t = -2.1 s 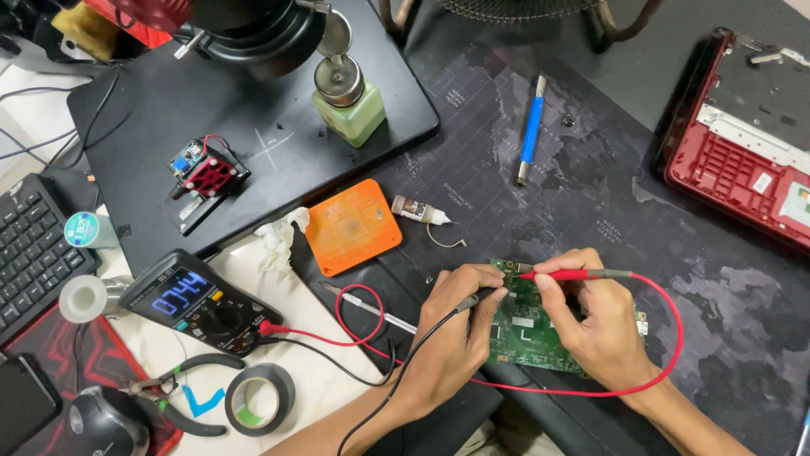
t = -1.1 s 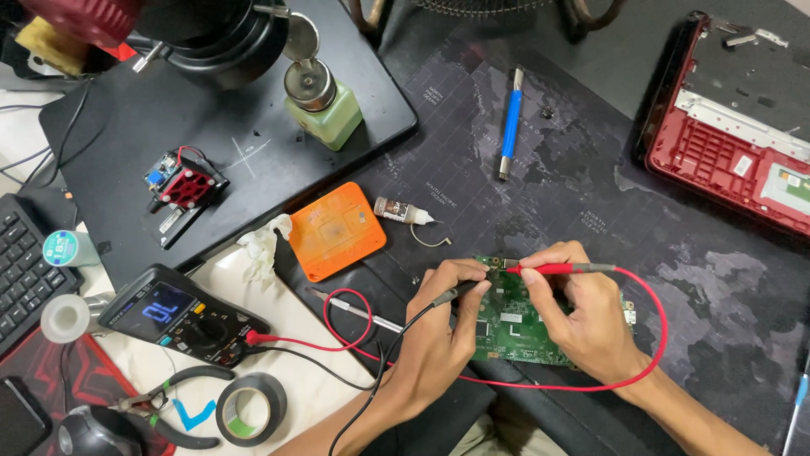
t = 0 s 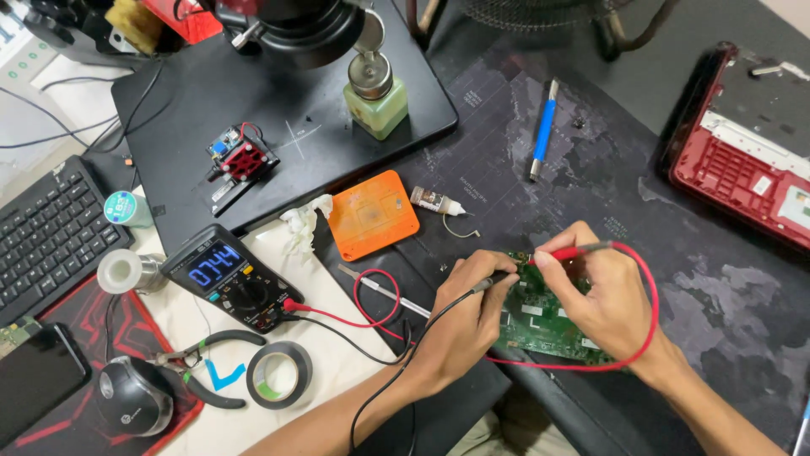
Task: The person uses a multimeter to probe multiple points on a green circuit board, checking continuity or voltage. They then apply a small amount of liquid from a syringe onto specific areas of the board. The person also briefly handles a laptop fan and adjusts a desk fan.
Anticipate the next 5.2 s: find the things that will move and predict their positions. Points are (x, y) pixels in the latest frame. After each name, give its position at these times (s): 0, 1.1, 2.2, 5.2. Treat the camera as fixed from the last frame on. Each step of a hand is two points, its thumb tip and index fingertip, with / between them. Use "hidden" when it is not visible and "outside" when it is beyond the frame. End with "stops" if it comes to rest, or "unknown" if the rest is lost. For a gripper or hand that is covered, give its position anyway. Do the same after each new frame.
green circuit board: (547, 319) (583, 312) (537, 300) (516, 287)
red multimeter probe: (567, 253) (735, 343) (787, 340) (787, 340)
black multimeter probe: (491, 280) (729, 329) (777, 321) (777, 321)
left hand: (513, 283)/(511, 271) (577, 367)/(631, 273) (494, 365)/(444, 237) (461, 328)/(462, 297)
right hand: (545, 259)/(549, 256) (757, 361)/(711, 316) (577, 367)/(579, 243) unknown

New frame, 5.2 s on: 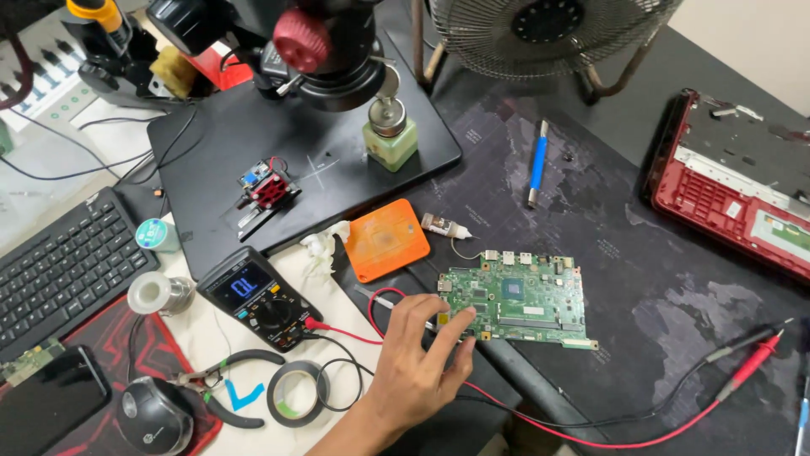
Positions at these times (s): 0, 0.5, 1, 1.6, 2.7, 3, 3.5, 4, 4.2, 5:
small needle-tip flux bottle: (444, 227) (444, 227) (472, 225) (647, 280) (615, 289) stops
left hand: (467, 341)/(469, 309) (451, 327)/(443, 295) (458, 332)/(445, 284) (481, 336)/(474, 281) (552, 350)/(535, 272) stops

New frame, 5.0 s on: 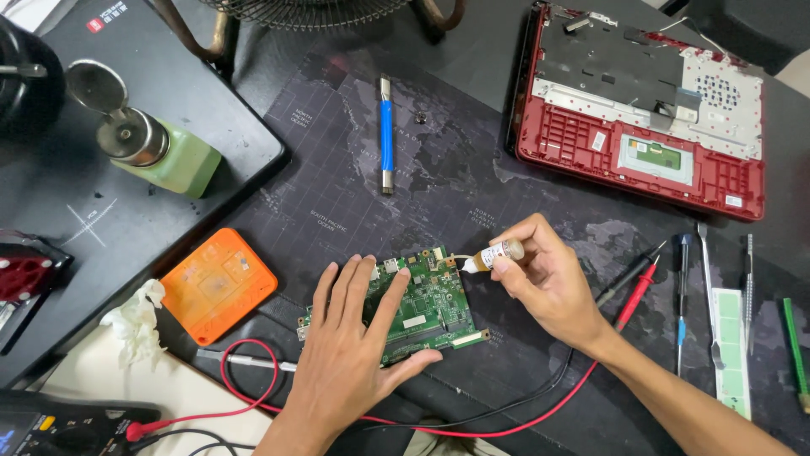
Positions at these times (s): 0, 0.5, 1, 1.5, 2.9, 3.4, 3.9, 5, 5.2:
small needle-tip flux bottle: (494, 256) (496, 258) (496, 261) (496, 262) (488, 273) (494, 275) (514, 257) (617, 288) hidden
thin green-handled tool: (795, 351) (795, 351) (795, 351) (795, 351) (795, 351) (795, 351) (795, 351) (795, 351) outside
left hand: (438, 356)/(400, 272) (438, 357)/(400, 272) (437, 357)/(401, 273) (437, 357)/(402, 273) (437, 357)/(404, 276) (437, 360)/(404, 278) (438, 363)/(406, 281) (739, 435)/(779, 394) (786, 409)/outside
right hand: (498, 263)/(500, 249) (499, 264)/(502, 250) (498, 266)/(500, 252) (496, 268)/(499, 252) (486, 285)/(491, 264) (491, 284)/(497, 261) (497, 266)/(498, 235) outside outside

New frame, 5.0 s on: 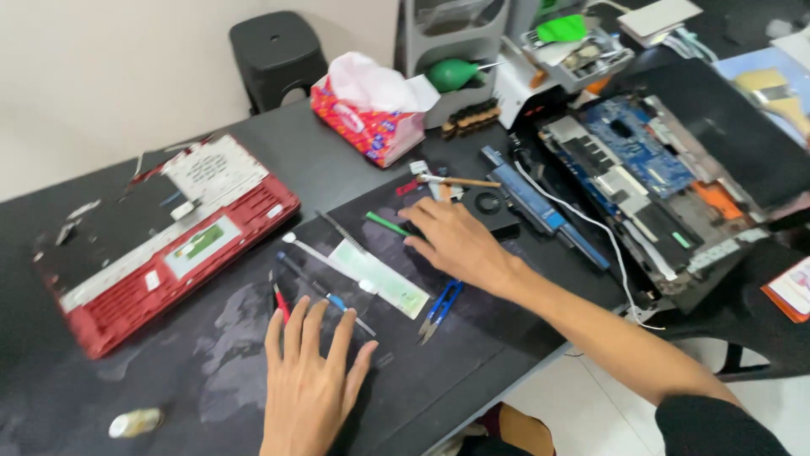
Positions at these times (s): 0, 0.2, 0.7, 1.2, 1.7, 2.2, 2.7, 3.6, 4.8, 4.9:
thin green-handled tool: (392, 227) (400, 218) (396, 243) (401, 240) (397, 228) (398, 229) (402, 223) (470, 139) hidden hidden
left hand: (371, 347)/(347, 309) (388, 291)/(375, 260) (371, 264)/(380, 227) (395, 261)/(392, 249) (404, 238)/(410, 261) (403, 238)/(404, 265) (406, 230)/(406, 252) (443, 245)/(437, 267) (425, 245)/(426, 263) (424, 244)/(425, 263)
right hand: (405, 245)/(400, 219) (427, 240)/(419, 217) (428, 242)/(416, 226) (427, 216)/(416, 211) (408, 208)/(395, 214) (403, 212)/(395, 217) (406, 209)/(398, 213) (467, 140)/(454, 143) (466, 93)/(464, 83) (463, 100)/(459, 88)

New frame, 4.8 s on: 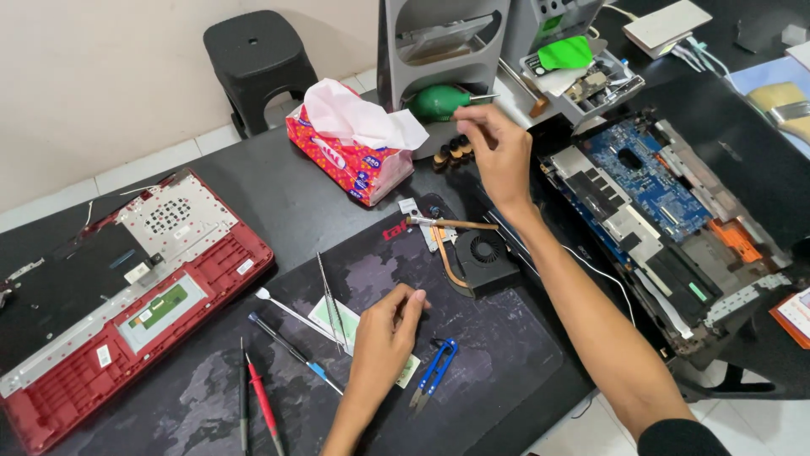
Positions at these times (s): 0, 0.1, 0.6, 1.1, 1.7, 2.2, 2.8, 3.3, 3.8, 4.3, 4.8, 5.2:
red multimeter probe: (263, 403) (263, 403) (263, 403) (263, 403) (238, 453) (298, 414) outside hidden hidden hidden hidden hidden
black multimeter probe: (243, 399) (243, 399) (243, 399) (243, 399) (234, 434) (290, 411) outside outside hidden hidden hidden hidden
metal tweezers: (330, 300) (330, 300) (330, 300) (308, 280) (235, 440) (268, 434) outside hidden hidden outside hidden hidden
left hand: (420, 292)/(421, 310) (419, 292)/(419, 310) (383, 356)/(374, 365) (311, 439)/(293, 439) outside outside unknown
right hand: (465, 123)/(463, 112) (462, 130)/(458, 117) (346, 304)/(332, 287) (329, 299)/(316, 280) (258, 443)/(224, 432) (289, 416)/(250, 436) outside unknown

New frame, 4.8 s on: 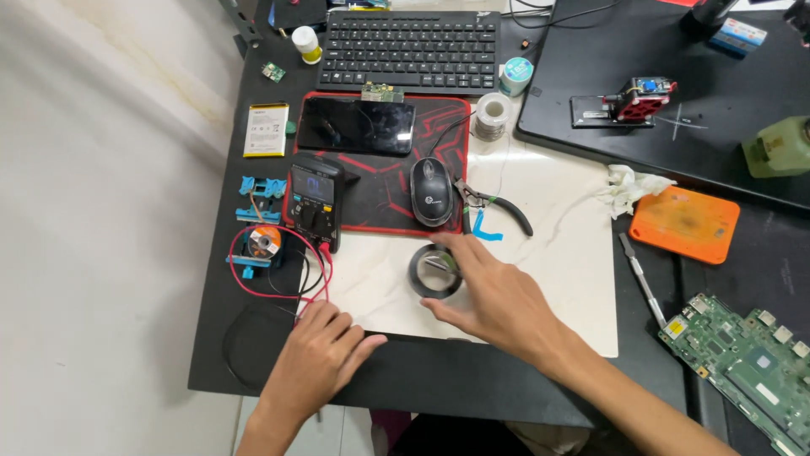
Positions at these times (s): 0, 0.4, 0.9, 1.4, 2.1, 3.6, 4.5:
green circuit board: (749, 365) (749, 365) (737, 357) (713, 356) (587, 310) (520, 294) (524, 292)
red multimeter probe: (316, 348) (280, 368) hidden hidden hidden hidden hidden
black multimeter probe: (306, 348) (259, 381) hidden hidden hidden hidden hidden
black tape roll: (435, 270) (401, 269) stops
metal tweezers: (438, 263) (456, 281) hidden hidden (581, 260) hidden hidden
black-handled cutting pliers: (483, 206) (483, 206) (483, 206) (483, 206) (483, 206) (491, 194) (474, 192)
left hand: (379, 343)/(356, 341) (388, 314)/(374, 320) (588, 314)/(567, 308) (611, 267)/(594, 264) (574, 229)/(569, 239) (529, 184)/(531, 167) outside
right hand: (426, 307)/(439, 240) (441, 310)/(458, 246) (717, 374)/(769, 297) (699, 375)/(722, 293) (580, 339)/(583, 272) (546, 344)/(536, 273) outside

